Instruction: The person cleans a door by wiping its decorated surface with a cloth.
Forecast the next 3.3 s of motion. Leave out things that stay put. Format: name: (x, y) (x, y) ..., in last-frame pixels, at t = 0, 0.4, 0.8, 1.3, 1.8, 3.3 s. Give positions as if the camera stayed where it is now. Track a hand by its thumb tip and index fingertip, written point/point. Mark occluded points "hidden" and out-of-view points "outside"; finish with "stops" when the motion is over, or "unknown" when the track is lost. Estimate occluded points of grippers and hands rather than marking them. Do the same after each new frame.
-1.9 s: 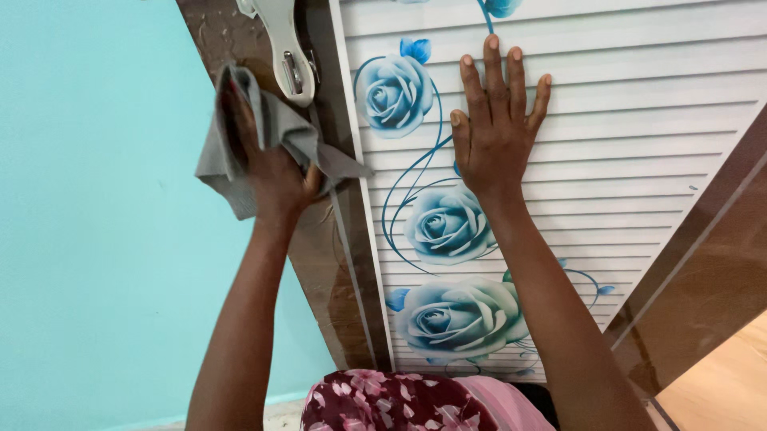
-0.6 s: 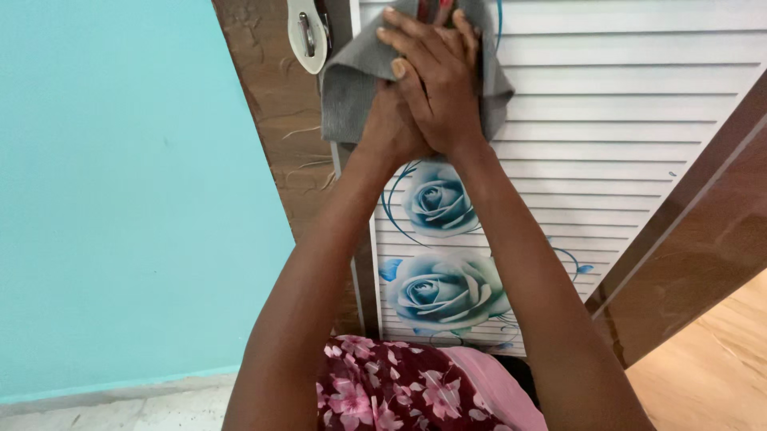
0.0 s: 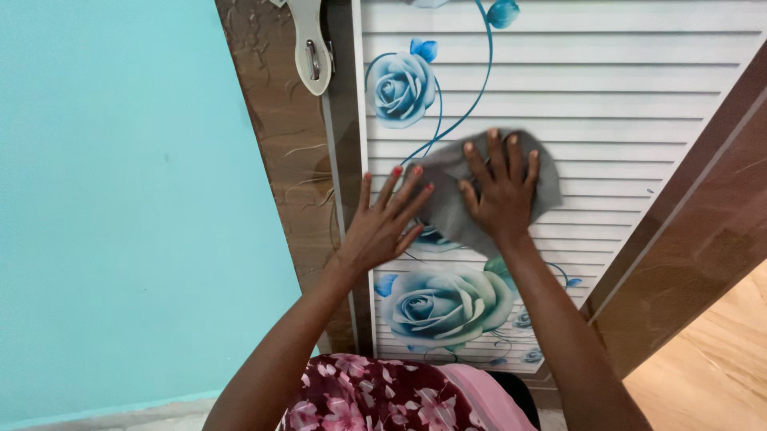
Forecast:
grey cleaning cloth: (489, 188) (503, 50) (445, 180) (552, 74) (457, 105) (556, 73)
left hand: (424, 229)/(431, 188) (426, 169)/(420, 125) (392, 176)/(367, 132) (402, 167)/(382, 130) (406, 175)/(381, 132) (395, 161)/(379, 124)
right hand: (459, 181)/(467, 145) (474, 11)/outside (412, 188)/(413, 156) (521, 76)/(527, 28) (418, 111)/(424, 61) (544, 49)/(540, 8)

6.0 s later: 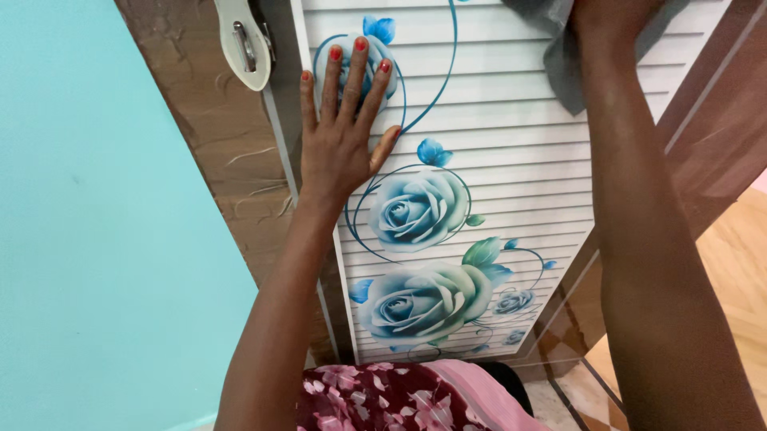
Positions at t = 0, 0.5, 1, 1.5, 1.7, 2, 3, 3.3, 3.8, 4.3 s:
grey cleaning cloth: hidden hidden (661, 44) (464, 35) (543, 15) outside (564, 39) (552, 49) (447, 62) (466, 50)
left hand: (401, 125)/(388, 67) (402, 131)/(387, 71) (400, 128)/(385, 69) (397, 128)/(382, 69) (398, 131)/(382, 72) (398, 131)/(381, 72) (386, 129)/(363, 72) (396, 134)/(362, 77) (384, 131)/(344, 79) (383, 139)/(334, 76)

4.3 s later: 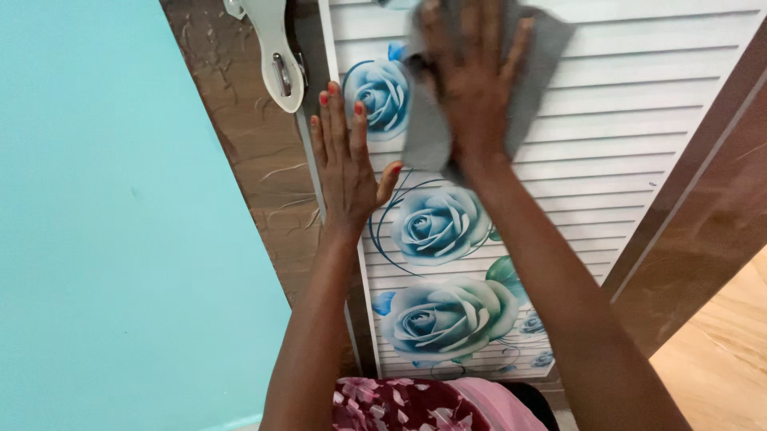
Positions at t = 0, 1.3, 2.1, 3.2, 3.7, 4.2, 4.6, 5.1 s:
grey cleaning cloth: (482, 81) (423, 94) (385, 91) (506, 97) (460, 98) (414, 98) (463, 144) (406, 112)
left hand: (402, 162)/(360, 107) (386, 155)/(353, 111) (384, 163)/(346, 120) (371, 149)/(345, 111) (373, 147)/(346, 110) (370, 146)/(345, 107) (375, 148)/(347, 109) (382, 156)/(350, 116)
right hand: (436, 69)/(441, 16) (388, 92)/(392, 27) (364, 97)/(336, 50) (473, 81)/(485, 52) unknown

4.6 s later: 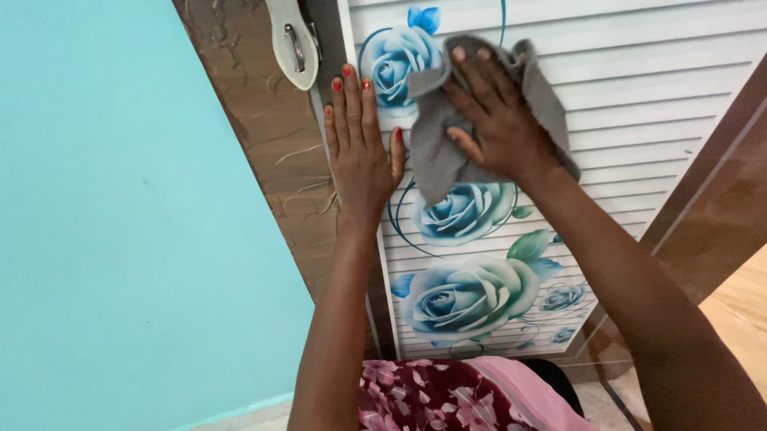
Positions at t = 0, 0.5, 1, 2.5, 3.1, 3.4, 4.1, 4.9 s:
grey cleaning cloth: (489, 117) (427, 84) hidden (479, 51) (395, 151) (500, 100) (442, 66) (379, 156)
left hand: (394, 126)/(363, 84) (401, 135)/(367, 92) (399, 129)/(368, 88) (503, 58)/outside (440, 136)/(381, 83) (548, 83)/outside (463, 52)/outside (398, 135)/(370, 67)
right hand: (444, 129)/(440, 77) (398, 99)/(377, 42) unknown

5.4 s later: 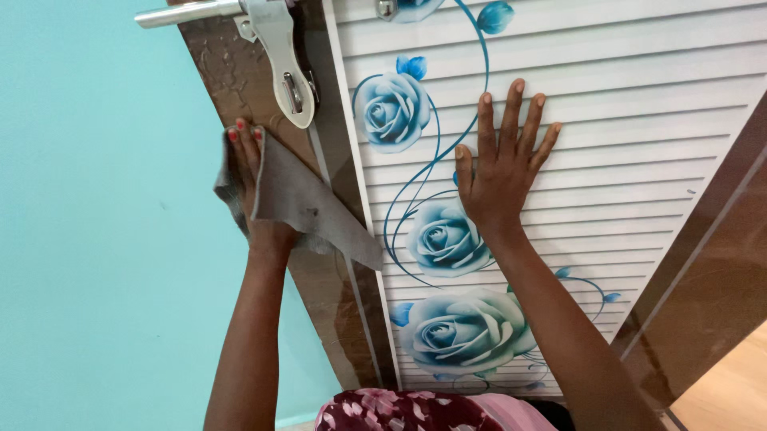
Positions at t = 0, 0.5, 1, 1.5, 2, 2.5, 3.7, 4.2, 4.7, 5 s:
grey cleaning cloth: (285, 192) (344, 197) (396, 131) (421, 252) (371, 124) (317, 205) (460, 180) (469, 193) (454, 95) (406, 201)
left hand: (303, 177)/(259, 132) (371, 183)/(323, 150) (455, 122)/(406, 62) (441, 249)/(445, 203) (410, 133)/(364, 55) (345, 195)/(291, 156) (522, 186)/(504, 131) (374, 185)/(366, 154) (371, 207)/(357, 170) (359, 219)/(330, 173)
right hand: (461, 141)/(486, 98) (459, 145)/(483, 99) (463, 148)/(483, 105) (467, 155)/(476, 114) (467, 152)/(474, 119) (465, 158)/(469, 124) (552, 201)/(543, 177) (445, 196)/(450, 152) (403, 75)/(411, 43) (372, 221)/(362, 193)

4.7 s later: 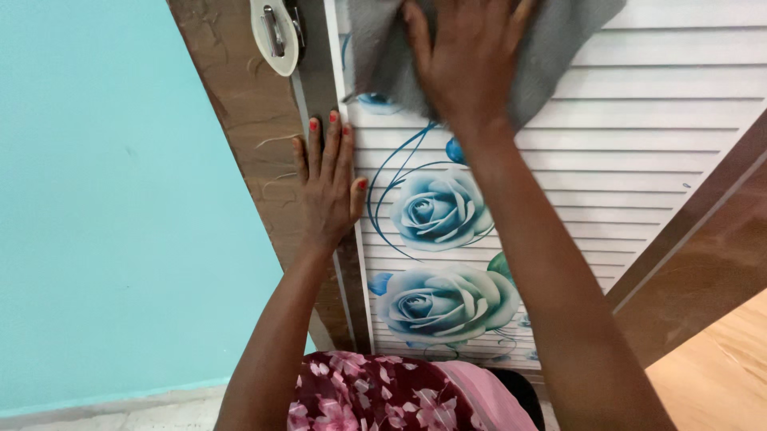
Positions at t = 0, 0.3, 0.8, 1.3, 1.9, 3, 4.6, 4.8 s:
grey cleaning cloth: (473, 48) (402, 167) (542, 178) (373, 106) (446, 82) (682, 154) (609, 62) (580, 139)
left hand: (365, 172)/(352, 128) (351, 185)/(321, 128) (351, 167)/(324, 130) (355, 174)/(333, 141) (347, 171)/(324, 136) (343, 170)/(320, 132) (407, 170)/(384, 128) (515, 128)/(505, 69)
right hand: (417, 16)/outside (363, 186)/(356, 154) (492, 175)/(507, 142) (345, 117)/(333, 68) (379, 114)/(370, 74) (640, 140)/(693, 93) (551, 29)/outside (519, 126)/(554, 77)

